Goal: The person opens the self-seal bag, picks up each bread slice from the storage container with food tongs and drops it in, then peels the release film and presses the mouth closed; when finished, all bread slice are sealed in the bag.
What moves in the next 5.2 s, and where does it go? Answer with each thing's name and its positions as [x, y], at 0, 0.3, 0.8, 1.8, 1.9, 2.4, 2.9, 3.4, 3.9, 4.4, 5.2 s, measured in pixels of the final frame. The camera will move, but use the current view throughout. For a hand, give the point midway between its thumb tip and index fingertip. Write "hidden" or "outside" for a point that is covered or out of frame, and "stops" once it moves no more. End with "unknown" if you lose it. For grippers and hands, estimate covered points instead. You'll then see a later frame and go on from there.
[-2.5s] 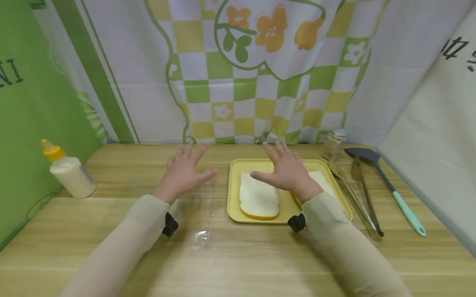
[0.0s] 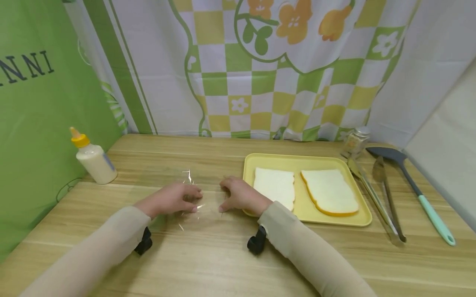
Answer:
clear self-seal plastic bag: [184, 200] [184, 199] [184, 193] [182, 189] [182, 188] [184, 192] [183, 192] [183, 191] stops
left hand: [204, 203] [203, 203] [199, 188] [196, 180] [197, 180] [191, 188] [188, 179] [189, 181] [198, 186] [198, 185] [193, 180]
right hand: [223, 197] [223, 197] [224, 198] [222, 198] [223, 198] [222, 198] [222, 198] [221, 197] [245, 180] [324, 172] [382, 190]

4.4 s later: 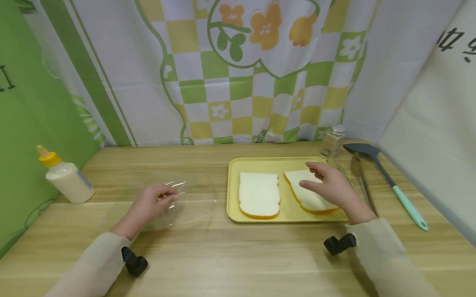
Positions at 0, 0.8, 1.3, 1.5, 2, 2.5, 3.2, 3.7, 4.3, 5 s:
clear self-seal plastic bag: [170, 203] [169, 201] [169, 200] [169, 200] [169, 200] [170, 201] [172, 200] [172, 193] [173, 188] [176, 187]
metal food tongs: [360, 190] [359, 193] [360, 186] [351, 183] [322, 191] [306, 193] [291, 183] [259, 207] [261, 205] [275, 201]
white bread slice: [260, 195] [260, 195] [260, 195] [260, 195] [260, 195] [260, 195] [250, 190] [243, 186] [238, 182] [249, 177]
left hand: [182, 195] [177, 191] [178, 190] [178, 190] [178, 190] [180, 191] [182, 191] [181, 186] [183, 185] [187, 185]
right hand: [305, 172] [360, 184] [361, 183] [353, 179] [325, 186] [307, 189] [293, 181] [261, 202] [265, 206] [280, 197]

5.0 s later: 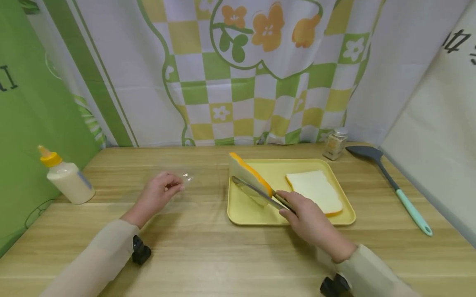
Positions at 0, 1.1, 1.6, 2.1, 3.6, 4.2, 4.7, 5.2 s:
clear self-seal plastic bag: [176, 188] [177, 191] [178, 194] [179, 194] [198, 199] [201, 202] [199, 202] [204, 195]
metal food tongs: [276, 204] [279, 212] [275, 216] [267, 225] [246, 220] [238, 216] [240, 215] [240, 209]
white bread slice: [250, 179] [240, 191] [232, 194] [227, 206] [216, 201] [206, 195] [211, 193] [214, 187]
left hand: [188, 187] [191, 186] [195, 191] [200, 188] [218, 194] [223, 196] [218, 193] [214, 184]
right hand: [281, 200] [283, 209] [277, 212] [269, 220] [247, 216] [239, 213] [241, 212] [242, 208]

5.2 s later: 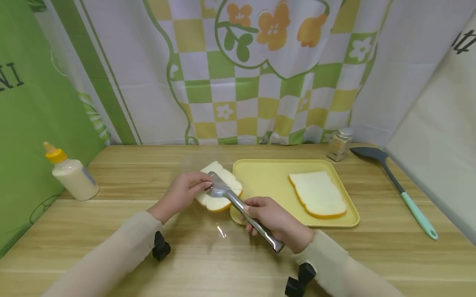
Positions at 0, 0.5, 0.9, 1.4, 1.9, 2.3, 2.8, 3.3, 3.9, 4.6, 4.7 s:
clear self-seal plastic bag: [207, 194] [215, 192] [218, 198] [214, 199] [214, 194] [217, 194] [221, 201] [223, 206] [221, 205] [224, 199] [224, 199]
metal food tongs: [242, 209] [239, 208] [238, 212] [235, 208] [232, 203] [233, 205] [228, 213] [233, 213] [233, 212] [239, 208] [238, 207]
white bread slice: [217, 186] [211, 183] [205, 191] [203, 184] [201, 177] [208, 181] [198, 190] [196, 199] [196, 200] [206, 198] [207, 197]
left hand: [217, 184] [222, 183] [225, 188] [225, 190] [229, 187] [219, 187] [231, 185] [232, 190] [231, 195] [219, 192] [216, 193]
right hand: [245, 207] [240, 206] [239, 210] [237, 208] [236, 202] [235, 205] [230, 210] [238, 215] [236, 214] [240, 206] [240, 205]

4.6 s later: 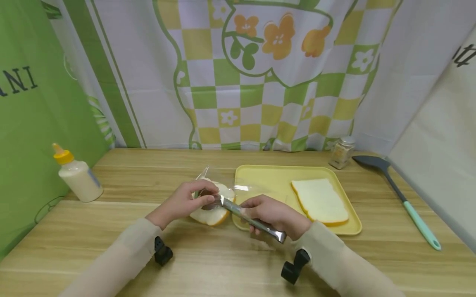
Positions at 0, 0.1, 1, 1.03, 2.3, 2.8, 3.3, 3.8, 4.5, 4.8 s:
clear self-seal plastic bag: [227, 204] [226, 204] [227, 203] [227, 203] [225, 207] [226, 210] [223, 200] [221, 196] [206, 194] [206, 193]
metal food tongs: [241, 213] [241, 213] [263, 216] [264, 217] [251, 211] [251, 212] [259, 213] [278, 215] [336, 202] [359, 201]
white bread slice: [209, 202] [209, 201] [214, 203] [214, 203] [201, 196] [200, 195] [209, 195] [212, 193] [191, 193] [191, 193]
left hand: [222, 196] [219, 197] [215, 190] [215, 190] [233, 192] [253, 208] [237, 198] [227, 192] [213, 179] [213, 181]
right hand: [242, 211] [242, 210] [266, 215] [266, 215] [256, 210] [254, 211] [262, 209] [281, 211] [339, 201] [360, 200]

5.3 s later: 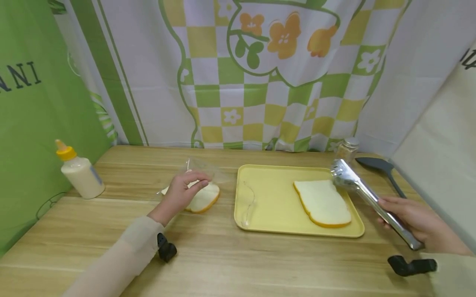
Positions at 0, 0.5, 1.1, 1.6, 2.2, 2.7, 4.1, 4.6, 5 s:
metal food tongs: [374, 203] [364, 201] [363, 195] [338, 197] [348, 200] [352, 206] [333, 200] [329, 211] [327, 211]
white bread slice: [323, 203] [323, 203] [317, 203] [303, 202] [303, 201] [303, 201] [293, 199] [288, 204] [287, 208]
right hand: [377, 201] [368, 198] [363, 191] [345, 190] [353, 196] [356, 202] [344, 201] [337, 216] [335, 216]

